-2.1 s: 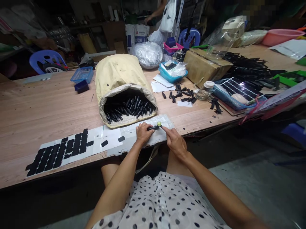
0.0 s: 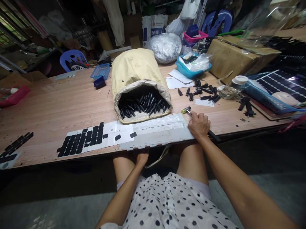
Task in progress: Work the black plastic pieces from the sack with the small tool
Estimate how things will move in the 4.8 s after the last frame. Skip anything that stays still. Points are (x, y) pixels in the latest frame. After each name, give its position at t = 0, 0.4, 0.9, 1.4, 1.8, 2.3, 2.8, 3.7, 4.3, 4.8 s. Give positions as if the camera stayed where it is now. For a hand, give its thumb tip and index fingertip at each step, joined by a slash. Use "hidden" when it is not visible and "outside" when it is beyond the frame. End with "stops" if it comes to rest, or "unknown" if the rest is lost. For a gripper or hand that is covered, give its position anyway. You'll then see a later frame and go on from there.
small yellow-faced hammer: (190, 114) (190, 113) (188, 114) (188, 113) (188, 113) (180, 124) (175, 125) (187, 114) stops
black plastic piece: hidden hidden (129, 111) (162, 125) (161, 126) (164, 127) (165, 126) (165, 128) hidden hidden
left hand: (150, 151)/(152, 151) (133, 121)/(137, 119) (124, 113)/(128, 115) (163, 128)/(164, 126) (160, 128)/(161, 125) (164, 129)/(165, 126) (164, 129)/(165, 126) (164, 129)/(165, 127) (151, 150)/(151, 153) (155, 154)/(154, 155)
right hand: (191, 119)/(190, 113) (190, 119)/(190, 114) (190, 119)/(190, 113) (189, 118)/(190, 113) (189, 117)/(189, 113) (183, 128)/(178, 120) (178, 132)/(172, 124) (188, 119)/(186, 113) stops

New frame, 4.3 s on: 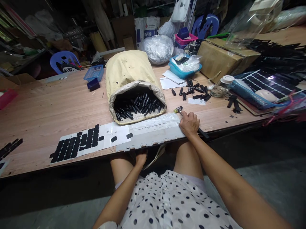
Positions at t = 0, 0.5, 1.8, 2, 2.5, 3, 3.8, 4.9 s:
small yellow-faced hammer: (181, 113) (181, 113) (180, 113) (179, 113) (182, 116) (170, 124) (179, 113) (179, 113)
left hand: (148, 150)/(148, 153) (152, 154)/(152, 155) (159, 127)/(159, 125) (158, 128)/(158, 125) (160, 127)/(160, 124) (161, 126)/(161, 125) (161, 127)/(161, 125) (145, 150)/(145, 147)
right hand: (182, 118)/(181, 112) (183, 118)/(181, 113) (181, 118)/(180, 112) (181, 118)/(180, 112) (183, 121)/(179, 114) (173, 130)/(168, 123) (182, 118)/(178, 113) (180, 118)/(179, 112)

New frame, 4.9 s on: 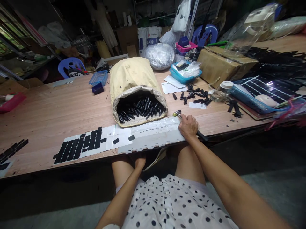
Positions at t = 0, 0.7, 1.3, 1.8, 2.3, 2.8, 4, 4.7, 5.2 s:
small yellow-faced hammer: (180, 116) (178, 117) (179, 117) (179, 117) (179, 117) (179, 117) (180, 116) (167, 131) (167, 129)
black plastic piece: hidden hidden (145, 117) (141, 121) (144, 124) (149, 128) (159, 132) stops
left hand: (146, 153)/(146, 150) (147, 114)/(146, 113) (145, 116)/(145, 117) (141, 122)/(141, 120) (144, 127)/(145, 121) (150, 130)/(151, 127) (158, 135)/(156, 130) (159, 133)/(159, 131) (159, 133)/(159, 132)
right hand: (182, 121)/(180, 116) (180, 122)/(180, 116) (180, 121)/(180, 116) (180, 122)/(180, 116) (181, 121)/(180, 116) (181, 121)/(180, 116) (183, 121)/(181, 116) (171, 136)/(164, 130) (171, 135)/(164, 128)

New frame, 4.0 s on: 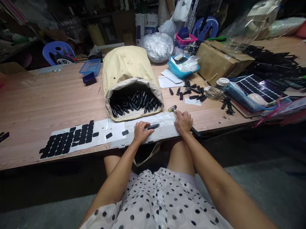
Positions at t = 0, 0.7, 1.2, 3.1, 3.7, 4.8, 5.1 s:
small yellow-faced hammer: (175, 111) (161, 126) (162, 124) (177, 111) (176, 111) (176, 112) (169, 122)
left hand: (152, 130)/(151, 125) (153, 128)/(153, 127) (154, 128)/(154, 127) (143, 156)/(144, 153) (126, 102)/(126, 99) (156, 125)/(156, 123) (156, 125)/(157, 123)
right hand: (178, 116)/(176, 111) (165, 131)/(159, 125) (165, 130)/(159, 124) (179, 116)/(178, 112) (178, 117)/(177, 112) (178, 117)/(175, 112) (172, 127)/(167, 121)

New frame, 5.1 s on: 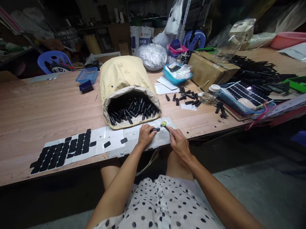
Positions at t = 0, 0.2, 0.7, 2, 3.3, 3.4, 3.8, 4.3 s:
small yellow-faced hammer: (167, 128) (165, 129) (161, 131) (175, 118) (175, 118) (176, 119) (167, 129) (162, 130)
left hand: (154, 131)/(156, 129) (155, 130)/(156, 129) (155, 131)/(156, 129) (149, 165)/(150, 162) (155, 132)/(155, 131) (156, 132)/(155, 131) (157, 132)/(157, 130) (157, 132)/(158, 131)
right hand: (171, 133)/(165, 127) (169, 135)/(163, 128) (166, 135)/(159, 129) (177, 122)/(175, 118) (177, 122)/(175, 117) (178, 123)/(175, 118) (170, 135)/(164, 128) (166, 136)/(160, 130)

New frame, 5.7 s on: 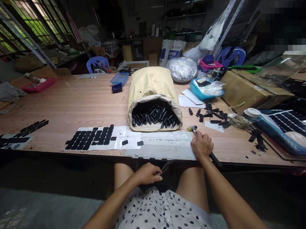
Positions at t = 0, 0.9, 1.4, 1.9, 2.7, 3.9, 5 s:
small yellow-faced hammer: (195, 132) (192, 131) (185, 141) (183, 141) (193, 132) (191, 132) (190, 132)
left hand: (159, 174)/(160, 172) (168, 141)/(170, 139) (169, 141)/(171, 139) (170, 141)/(172, 139) (171, 141)/(171, 140) (159, 122)/(157, 122) (153, 125)/(152, 118)
right hand: (195, 136)/(195, 132) (193, 136)/(193, 130) (188, 146)/(183, 138) (185, 147)/(179, 139) (194, 138)/(192, 133) (192, 138)/(191, 133) (192, 137)/(190, 132)

